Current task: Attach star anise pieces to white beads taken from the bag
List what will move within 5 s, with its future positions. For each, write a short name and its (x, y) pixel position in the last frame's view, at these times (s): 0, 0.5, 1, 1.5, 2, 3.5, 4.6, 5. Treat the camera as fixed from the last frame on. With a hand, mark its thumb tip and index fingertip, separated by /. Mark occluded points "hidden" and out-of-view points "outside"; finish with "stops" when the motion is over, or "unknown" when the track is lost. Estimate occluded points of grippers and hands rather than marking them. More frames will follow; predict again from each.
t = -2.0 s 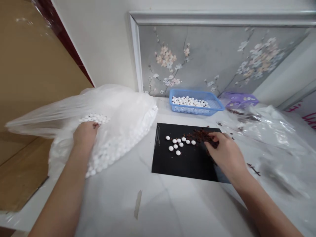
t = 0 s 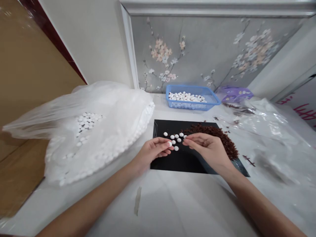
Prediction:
white bead: (170, 144) (176, 151) (176, 153) (175, 151) (175, 152) (167, 148) stops
white bead: hidden hidden hidden hidden hidden hidden (97, 107) (178, 154)
brown star anise piece: (183, 141) (179, 148) (178, 150) hidden hidden hidden hidden hidden
brown star anise piece: hidden hidden hidden hidden hidden hidden (195, 131) (179, 149)
left hand: (171, 144)/(172, 144) (177, 151)/(176, 152) (178, 152)/(177, 155) (176, 151)/(174, 153) (174, 152)/(175, 152) (100, 117)/(101, 113) (102, 110)/(98, 107) (181, 155)/(180, 155)
right hand: (186, 141)/(186, 139) (183, 148)/(182, 148) (185, 152)/(179, 152) (178, 156)/(177, 151) (178, 157)/(175, 155) (197, 138)/(195, 140) (201, 135)/(196, 132) (185, 153)/(185, 148)

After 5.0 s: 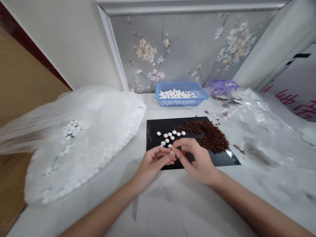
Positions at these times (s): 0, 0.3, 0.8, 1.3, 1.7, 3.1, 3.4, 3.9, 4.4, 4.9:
white bead: (172, 153) (171, 152) (169, 151) (168, 150) (167, 150) (168, 147) stops
brown star anise piece: hidden hidden hidden hidden hidden hidden (191, 136) (185, 137) (173, 148) (169, 152)
left hand: (174, 154)/(173, 154) (171, 151)/(173, 151) (169, 149)/(172, 149) (168, 149)/(170, 149) (167, 148)/(170, 149) (69, 156)/(70, 152) (69, 151)/(67, 152) (118, 128)/(116, 120) (168, 157)/(168, 153) (167, 156)/(168, 155)
right hand: (178, 152)/(177, 147) (179, 151)/(185, 151) (176, 153)/(184, 152) (174, 153)/(184, 155) (173, 154)/(184, 156) (194, 135)/(194, 136) (194, 135)/(194, 136) (189, 137)/(190, 139) (177, 152)/(175, 151) (175, 154)/(172, 154)

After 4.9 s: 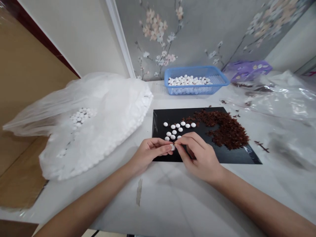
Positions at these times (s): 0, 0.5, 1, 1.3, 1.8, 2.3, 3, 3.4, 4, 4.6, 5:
white bead: (172, 147) (171, 147) (171, 146) (167, 142) (165, 149) stops
white bead: hidden hidden hidden hidden hidden hidden hidden (153, 133) (168, 151) (170, 157) (170, 150)
brown star anise piece: hidden hidden hidden hidden hidden hidden (200, 120) (182, 132) (174, 142) (171, 147) (174, 146)
left hand: (171, 147)/(172, 146) (170, 146)/(171, 147) (169, 145)/(170, 147) (168, 143)/(168, 142) (157, 136)/(159, 125) unknown
right hand: (180, 146)/(177, 146) (175, 151)/(173, 145) (175, 150)/(171, 146) (188, 135)/(185, 129) (201, 126)/(200, 126) (199, 127)/(199, 127) (203, 123)/(200, 123) (186, 134)/(184, 134) (177, 144)/(177, 145) (175, 148)/(174, 149) (178, 148)/(176, 149)

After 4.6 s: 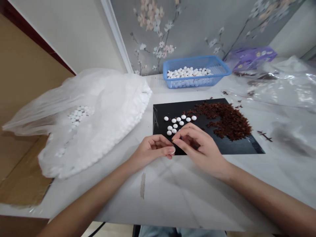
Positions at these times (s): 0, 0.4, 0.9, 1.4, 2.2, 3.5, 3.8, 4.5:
white bead: (172, 151) (171, 144) (171, 144) (170, 143) (168, 143) (162, 131) stops
brown star anise piece: hidden hidden hidden hidden hidden (200, 129) (198, 123) (181, 130)
left hand: (173, 150)/(172, 148) (172, 150)/(171, 143) (172, 151)/(171, 145) (170, 148)/(170, 144) (168, 148)/(170, 143) (71, 131)/(68, 131) unknown
right hand: (176, 141)/(175, 142) (179, 141)/(177, 142) (177, 142)/(174, 144) (176, 150)/(172, 143) (175, 146)/(169, 144) (203, 128)/(202, 129) (201, 126)/(201, 126) (185, 132)/(183, 132)

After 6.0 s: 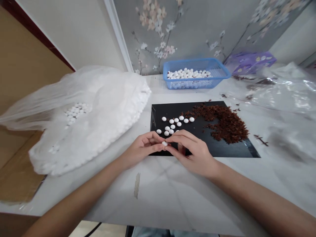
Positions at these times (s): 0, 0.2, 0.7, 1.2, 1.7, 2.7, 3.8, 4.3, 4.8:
white bead: (164, 144) (164, 144) (160, 138) (153, 132) (153, 128) stops
brown star anise piece: hidden hidden hidden hidden (194, 122) (189, 117) (168, 138) hidden hidden
left hand: (163, 146)/(163, 144) (163, 146)/(163, 144) (160, 139)/(159, 138) (150, 134)/(153, 123) (77, 123)/(81, 119) (154, 139)/(155, 135) (166, 148)/(162, 145) (166, 147)/(161, 146) (163, 146)/(160, 144)
right hand: (170, 149)/(166, 143) (171, 148)/(165, 144) (180, 134)/(179, 127) (204, 130)/(204, 133) (198, 122)/(197, 122) (194, 119)/(187, 119) (172, 139)/(170, 139) (172, 143)/(169, 143) (169, 148)/(166, 142)

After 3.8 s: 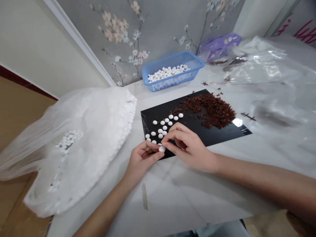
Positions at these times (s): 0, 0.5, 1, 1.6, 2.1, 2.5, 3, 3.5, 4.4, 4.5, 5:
white bead: (162, 149) (161, 150) (159, 149) (159, 149) (156, 146) (148, 140) (146, 146) (147, 151) (165, 152) (164, 152) (162, 151)
left hand: (163, 154)/(159, 151) (162, 153)/(158, 152) (160, 152)/(157, 151) (161, 152)/(158, 151) (157, 147)/(155, 142) (145, 141)/(146, 139) (148, 147)/(150, 140) (137, 138)/(135, 130) (164, 154)/(163, 152) (164, 154)/(164, 153) (161, 152)/(161, 152)
right hand: (165, 144)/(163, 144) (166, 148)/(163, 148) (165, 153)/(160, 148) (167, 152)/(159, 151) (189, 108)/(186, 108) (195, 113)/(190, 113) (191, 110)/(188, 112) (191, 108)/(187, 109) (170, 148)/(166, 150) (169, 149)/(166, 151) (168, 154)/(163, 150)

